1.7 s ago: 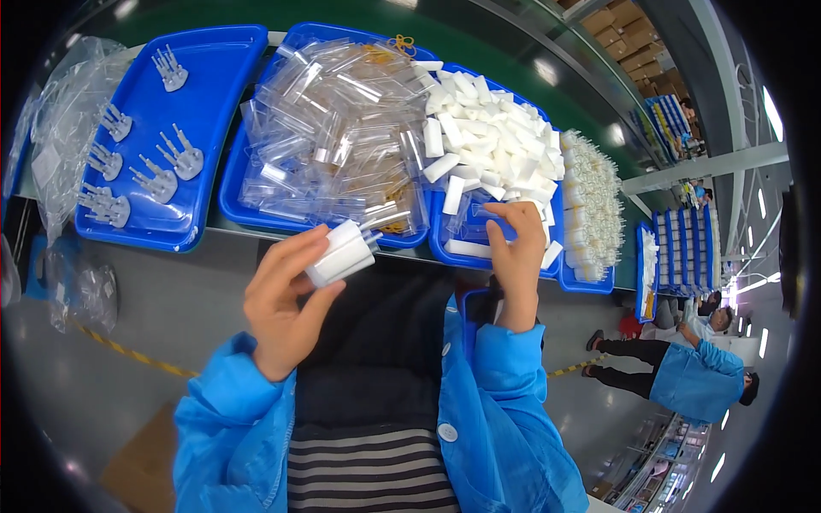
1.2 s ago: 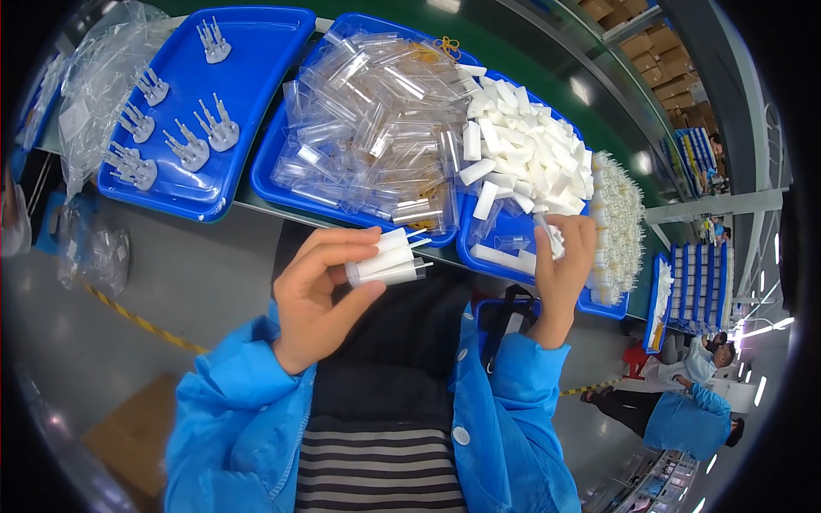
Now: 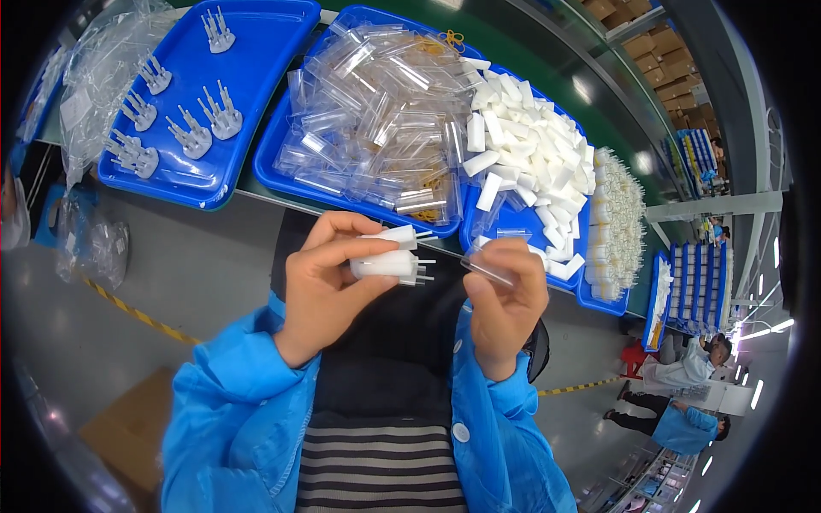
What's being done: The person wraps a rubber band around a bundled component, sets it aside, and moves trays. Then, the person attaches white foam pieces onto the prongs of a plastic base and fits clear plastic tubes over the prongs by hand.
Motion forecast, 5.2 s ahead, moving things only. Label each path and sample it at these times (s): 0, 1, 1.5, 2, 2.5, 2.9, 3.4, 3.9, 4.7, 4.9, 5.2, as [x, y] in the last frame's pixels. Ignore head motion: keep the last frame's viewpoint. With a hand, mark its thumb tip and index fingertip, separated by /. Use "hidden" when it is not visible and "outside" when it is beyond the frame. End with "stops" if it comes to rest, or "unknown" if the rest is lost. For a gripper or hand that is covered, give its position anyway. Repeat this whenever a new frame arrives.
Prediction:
pronged base bundled with foam and tubes: [386, 254] [388, 253] [400, 251] [415, 251] [403, 235] [406, 252] [382, 248] [384, 251] [385, 241] [386, 242] [388, 248]
clear plastic tube: [489, 269] [454, 263] [451, 255] [426, 244] hidden hidden hidden hidden hidden hidden hidden
clear plastic tube: [513, 236] [513, 236] [513, 236] [513, 236] [527, 239] [494, 251] [456, 275] [463, 261] [439, 258] stops
left hand: [397, 278]/[399, 246] [400, 277]/[403, 246] [404, 281]/[413, 248] [399, 271]/[405, 238] [394, 266]/[391, 218] [403, 278]/[400, 252] [393, 273]/[393, 245] [395, 275]/[399, 251] [396, 268]/[400, 239] [395, 267]/[400, 237] [397, 271]/[404, 246]
right hand: [465, 279]/[483, 254] [445, 272]/[460, 247] [441, 258]/[462, 231] [391, 277]/[453, 220] [523, 242]/[529, 220] [496, 263]/[495, 237] [451, 286]/[449, 255] [493, 258]/[486, 243] [465, 254]/[466, 252] stops

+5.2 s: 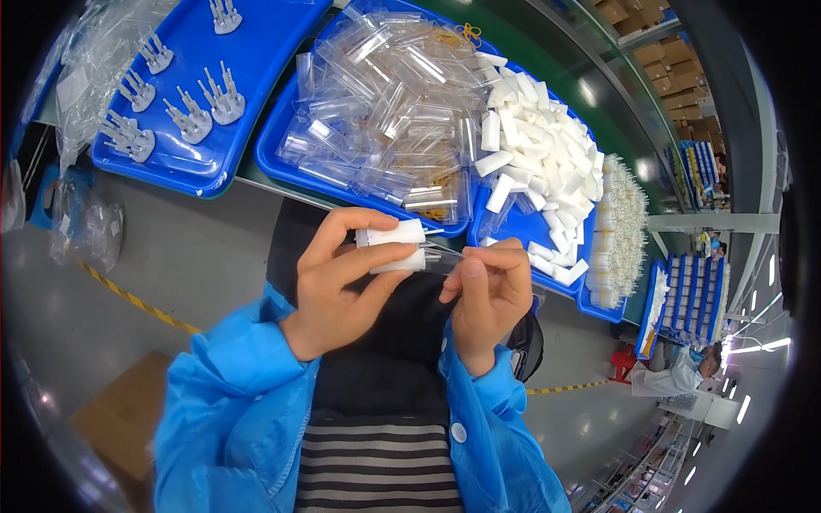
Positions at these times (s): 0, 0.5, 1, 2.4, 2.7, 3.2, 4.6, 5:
pronged base bundled with foam and tubes: [394, 246] [410, 246] [417, 250] [381, 244] [376, 238] [377, 240] [401, 237] [372, 241]
clear plastic tube: [445, 260] [445, 236] [428, 248] hidden hidden hidden hidden hidden
clear plastic tube: hidden hidden hidden [451, 249] [452, 255] [443, 254] [410, 235] hidden
left hand: [402, 270]/[412, 245] [391, 266]/[402, 223] [405, 274]/[408, 230] [383, 261]/[383, 227] [385, 267]/[387, 234] [388, 266]/[390, 234] [394, 260]/[386, 214] [323, 213]/[370, 202]
right hand: [468, 259]/[474, 255] [412, 263]/[478, 210] [395, 270]/[453, 226] [461, 258]/[468, 234] [463, 258]/[480, 238] [448, 261]/[466, 241] [378, 260]/[440, 209] [488, 218]/[494, 199]

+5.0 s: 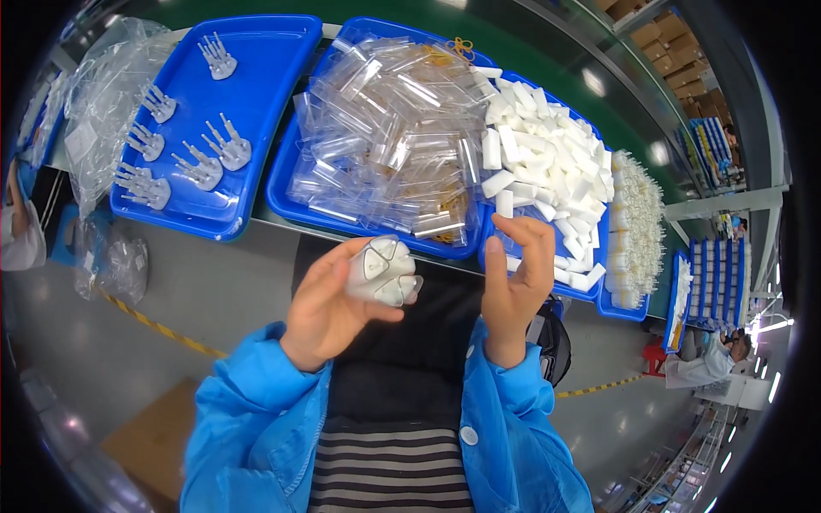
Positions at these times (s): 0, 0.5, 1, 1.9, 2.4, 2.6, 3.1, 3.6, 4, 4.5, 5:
pronged base bundled with foam and tubes: [384, 272] [370, 277] [388, 278] [392, 276] [386, 272] [386, 268] [381, 269] [385, 273] [402, 276] [425, 271] [384, 250]
clear plastic tube: hidden [437, 223] [469, 246] [455, 291] [456, 278] [458, 280] [446, 278] [439, 276] [445, 273] [452, 252] hidden
left hand: [334, 250]/[379, 234] [324, 256]/[354, 242] [383, 305]/[380, 262] [397, 302]/[401, 281] [390, 294]/[386, 270] [397, 293]/[394, 272] [391, 290]/[391, 267] [393, 293]/[399, 276] [399, 298]/[404, 280] [423, 296]/[395, 255] [386, 276]/[361, 236]
right hand: [495, 238]/[499, 219] [493, 234]/[499, 213] [470, 260]/[472, 235] [442, 307]/[451, 274] [466, 288]/[471, 255] [466, 289]/[481, 254] [451, 289]/[466, 261] [452, 289]/[469, 262] [447, 278]/[458, 249] [402, 290]/[475, 225] [431, 286]/[460, 210]

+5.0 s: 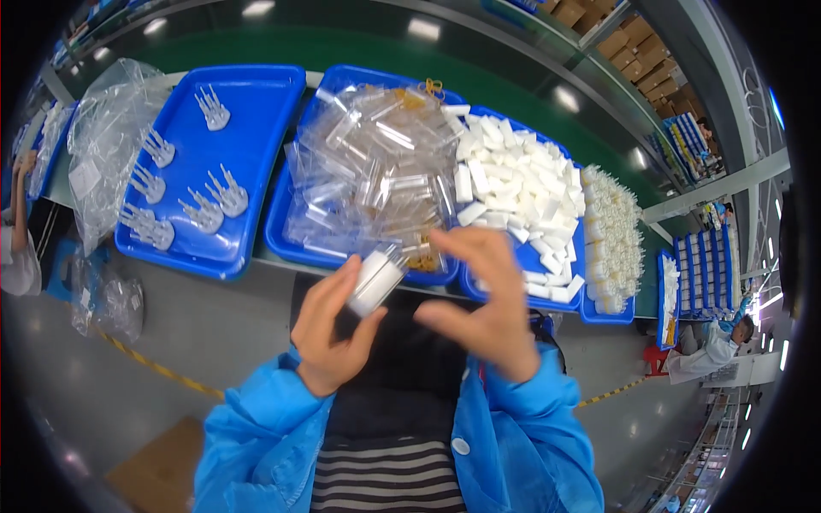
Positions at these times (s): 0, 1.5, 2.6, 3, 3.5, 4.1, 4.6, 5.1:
pronged base bundled with foam and tubes: [375, 282] [374, 285] [427, 320] [417, 317] [620, 289] [614, 302] hidden hidden
yellow rubber band: hidden [493, 144] [431, 320] [395, 315] hidden hidden hidden hidden
gray plastic base with prongs: [207, 215] [207, 215] [207, 215] [207, 215] [207, 215] [207, 215] [199, 210] [253, 239]
left hand: [378, 306]/[354, 270] [361, 305]/[353, 262] [416, 342]/[419, 325] [382, 306]/[410, 282] [406, 339]/[417, 305] [315, 289]/[317, 278] [217, 227]/[189, 199] [251, 258]/[230, 219]
right hand: [419, 310]/[438, 241] [500, 134]/[480, 128] [413, 338]/[428, 294] [402, 334]/[432, 297] [619, 288]/[639, 287] [624, 313]/[636, 300] [592, 271]/[603, 260] [513, 255]/[523, 244]

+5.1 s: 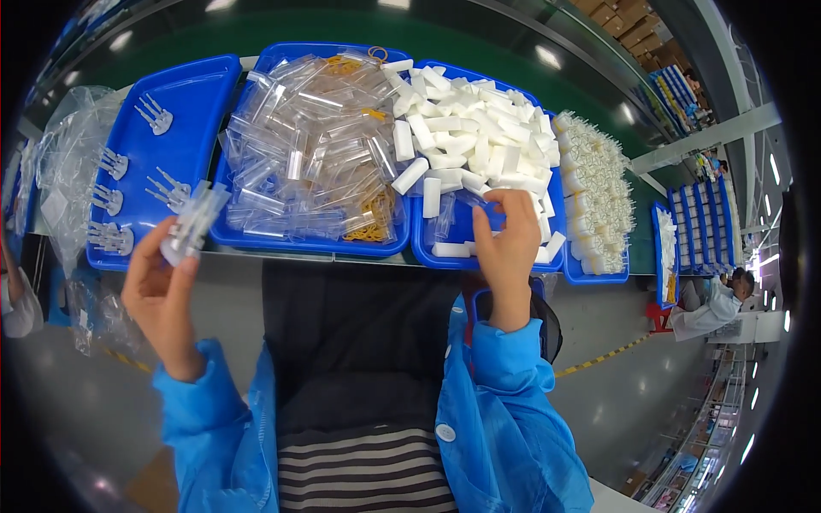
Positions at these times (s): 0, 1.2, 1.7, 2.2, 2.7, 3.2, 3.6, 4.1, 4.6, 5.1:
gray plastic base with prongs: [187, 235] [339, 290] [347, 290] [365, 297] [361, 288] [359, 294] [354, 299] [365, 299] [355, 292] [342, 279]
white foam piece: hidden [458, 222] [430, 261] [388, 300] [380, 299] [382, 306] [378, 309] [378, 305] [379, 302] hidden
white foam piece: hidden hidden [482, 210] [482, 210] [491, 212] [446, 254] [410, 280] [374, 298] [363, 292] [353, 285]
white foam piece: hidden hidden hidden hidden hidden [422, 206] [422, 206] [422, 206] [430, 203] [443, 206]
left hand: [188, 254]/[167, 220] [342, 318]/[322, 265] [345, 313]/[329, 262] [367, 315]/[355, 266] [360, 312]/[350, 266] [361, 320]/[346, 273] [358, 321]/[342, 277] [371, 319]/[355, 277] [359, 315]/[348, 278] [344, 303]/[322, 256]
right hand: [475, 213]/[485, 200] [474, 221]/[482, 207] [447, 274]/[452, 257] [406, 306]/[408, 282] [496, 216]/[498, 200] [455, 264]/[468, 247] [428, 279]/[429, 254] [390, 305]/[391, 284] [437, 209]/[436, 180] [448, 209]/[453, 192]

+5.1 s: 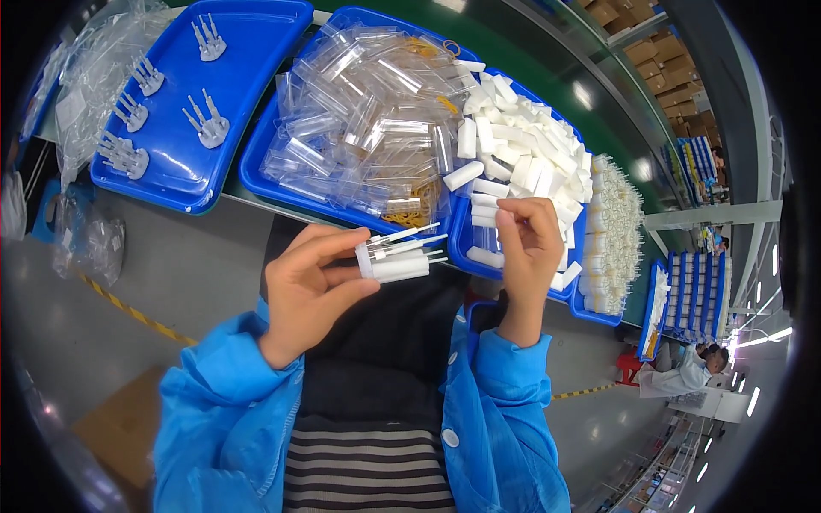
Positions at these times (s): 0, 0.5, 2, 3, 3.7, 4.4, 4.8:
gray plastic base with prongs: [381, 258] [387, 268] [393, 276] [388, 282] [371, 251] [374, 258] [363, 253]
white foam piece: [490, 213] [432, 251] [413, 276] [412, 287] [390, 262] [392, 268] [380, 264]
white foam piece: [463, 174] [463, 174] [463, 174] [463, 174] [458, 175] [501, 248] [486, 228]
left hand: [372, 283]/[366, 230] [378, 292]/[378, 241] [383, 299]/[385, 252] [383, 300]/[384, 258] [361, 278]/[357, 226] [363, 282]/[359, 237] [354, 279]/[348, 232]
right hand: [492, 217]/[501, 202] [458, 256]/[468, 244] [426, 293]/[427, 255] [400, 299]/[400, 272] [478, 195]/[477, 174] [461, 233]/[463, 209] [477, 213]/[464, 211]

